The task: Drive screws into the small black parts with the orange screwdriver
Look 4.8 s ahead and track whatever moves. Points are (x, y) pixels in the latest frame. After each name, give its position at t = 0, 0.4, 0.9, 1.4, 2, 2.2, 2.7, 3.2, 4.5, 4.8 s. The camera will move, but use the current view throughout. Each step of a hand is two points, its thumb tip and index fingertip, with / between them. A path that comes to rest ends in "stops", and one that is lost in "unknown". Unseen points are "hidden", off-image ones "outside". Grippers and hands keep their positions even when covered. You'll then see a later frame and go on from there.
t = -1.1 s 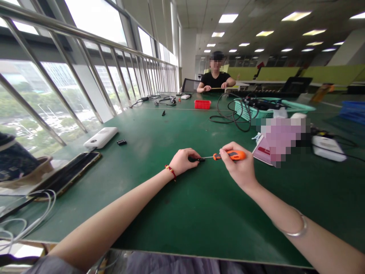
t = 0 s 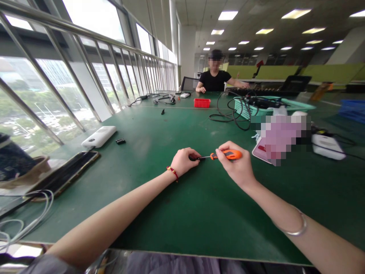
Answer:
right hand: (216, 151)/(220, 157) (217, 153)/(220, 159) (214, 154)/(222, 141) (212, 157)/(220, 141) (212, 157)/(215, 151) (213, 156)/(215, 153) (220, 149)/(223, 156) (221, 148)/(224, 157) (220, 151)/(222, 159) (220, 152)/(224, 150)

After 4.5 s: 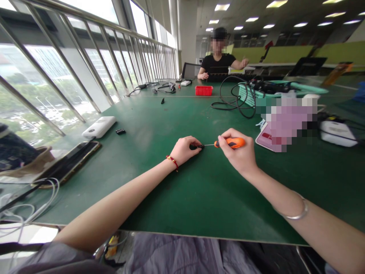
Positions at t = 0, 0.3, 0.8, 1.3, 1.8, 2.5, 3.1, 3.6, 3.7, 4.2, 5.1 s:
orange screwdriver: (228, 143) (228, 141) (228, 143) (229, 144) (228, 143) (229, 144) (226, 145) (226, 145) (226, 145) (219, 144) (214, 149)
small black plastic part: (197, 146) (197, 147) (197, 146) (197, 146) (196, 146) (190, 143) (177, 141) (176, 141) (176, 141) (189, 146) (198, 151)
left hand: (199, 150)/(202, 148) (198, 150)/(202, 148) (198, 150)/(202, 148) (198, 150)/(201, 148) (198, 150)/(201, 149) (192, 146)/(194, 145) (178, 139)/(176, 138) (177, 144)/(177, 143) (177, 145)/(177, 143) (193, 150)/(194, 149) (201, 153)/(201, 152)
right hand: (219, 138)/(222, 146) (219, 139)/(224, 136) (220, 140)/(223, 142) (222, 140)/(224, 146) (218, 139)/(224, 134) (220, 139)/(220, 145) (217, 141)/(219, 147) (217, 142)/(218, 147) (216, 142)/(218, 148) (210, 147)/(209, 146) (207, 153)/(207, 151)

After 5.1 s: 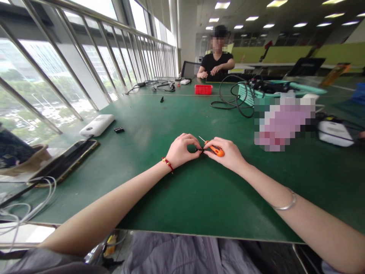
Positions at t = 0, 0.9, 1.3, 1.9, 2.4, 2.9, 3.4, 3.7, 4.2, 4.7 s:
small black plastic part: (197, 150) (151, 142) (141, 141) (142, 141) (142, 141) (163, 143) (201, 149) (200, 149) stops
left hand: (200, 152)/(200, 151) (153, 145)/(152, 145) (140, 139)/(137, 138) (143, 141)/(140, 140) (143, 141)/(140, 140) (168, 144)/(167, 144) (202, 152)/(206, 150) (202, 152)/(205, 150) stops

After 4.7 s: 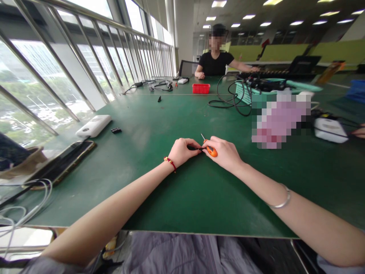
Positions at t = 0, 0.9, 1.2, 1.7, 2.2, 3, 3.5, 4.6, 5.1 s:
orange screwdriver: (210, 148) (231, 130) (229, 136) (229, 136) (228, 133) (229, 139) (228, 141) (233, 171) (244, 173)
right hand: (205, 150)/(203, 149) (223, 131)/(227, 131) (222, 131)/(229, 138) (222, 131)/(229, 138) (219, 132)/(228, 121) (218, 135)/(222, 128) (216, 135)/(220, 131) (214, 165)/(203, 159) unknown

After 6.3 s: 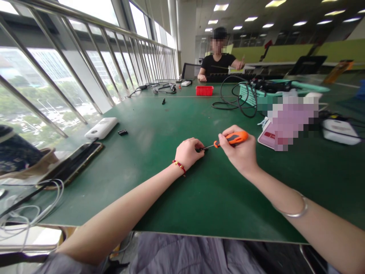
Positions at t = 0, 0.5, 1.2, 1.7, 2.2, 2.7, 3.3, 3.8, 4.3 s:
orange screwdriver: (228, 141) (227, 141) (225, 141) (223, 142) (222, 139) (224, 140) (227, 145) (224, 147) (222, 144)
right hand: (219, 137)/(224, 143) (217, 138)/(222, 143) (215, 140)/(219, 133) (215, 142)/(218, 132) (215, 143)/(221, 127) (214, 143)/(221, 125) (213, 141)/(217, 138) (212, 143)/(215, 137) (214, 144)/(217, 132)

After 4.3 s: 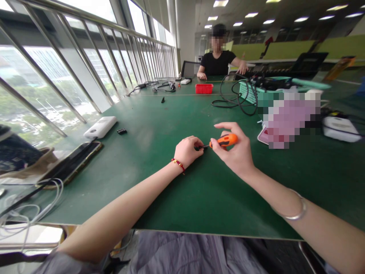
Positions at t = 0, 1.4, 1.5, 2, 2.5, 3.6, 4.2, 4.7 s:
orange screwdriver: (221, 142) (222, 143) (220, 135) (223, 139) (220, 133) (232, 127) (213, 143) (213, 144)
right hand: (212, 142)/(215, 130) (213, 142)/(216, 130) (213, 142)/(223, 119) (214, 141)/(224, 120) (213, 141)/(223, 120) (223, 130)/(221, 129) (208, 149)/(207, 147) (209, 148)/(207, 147)

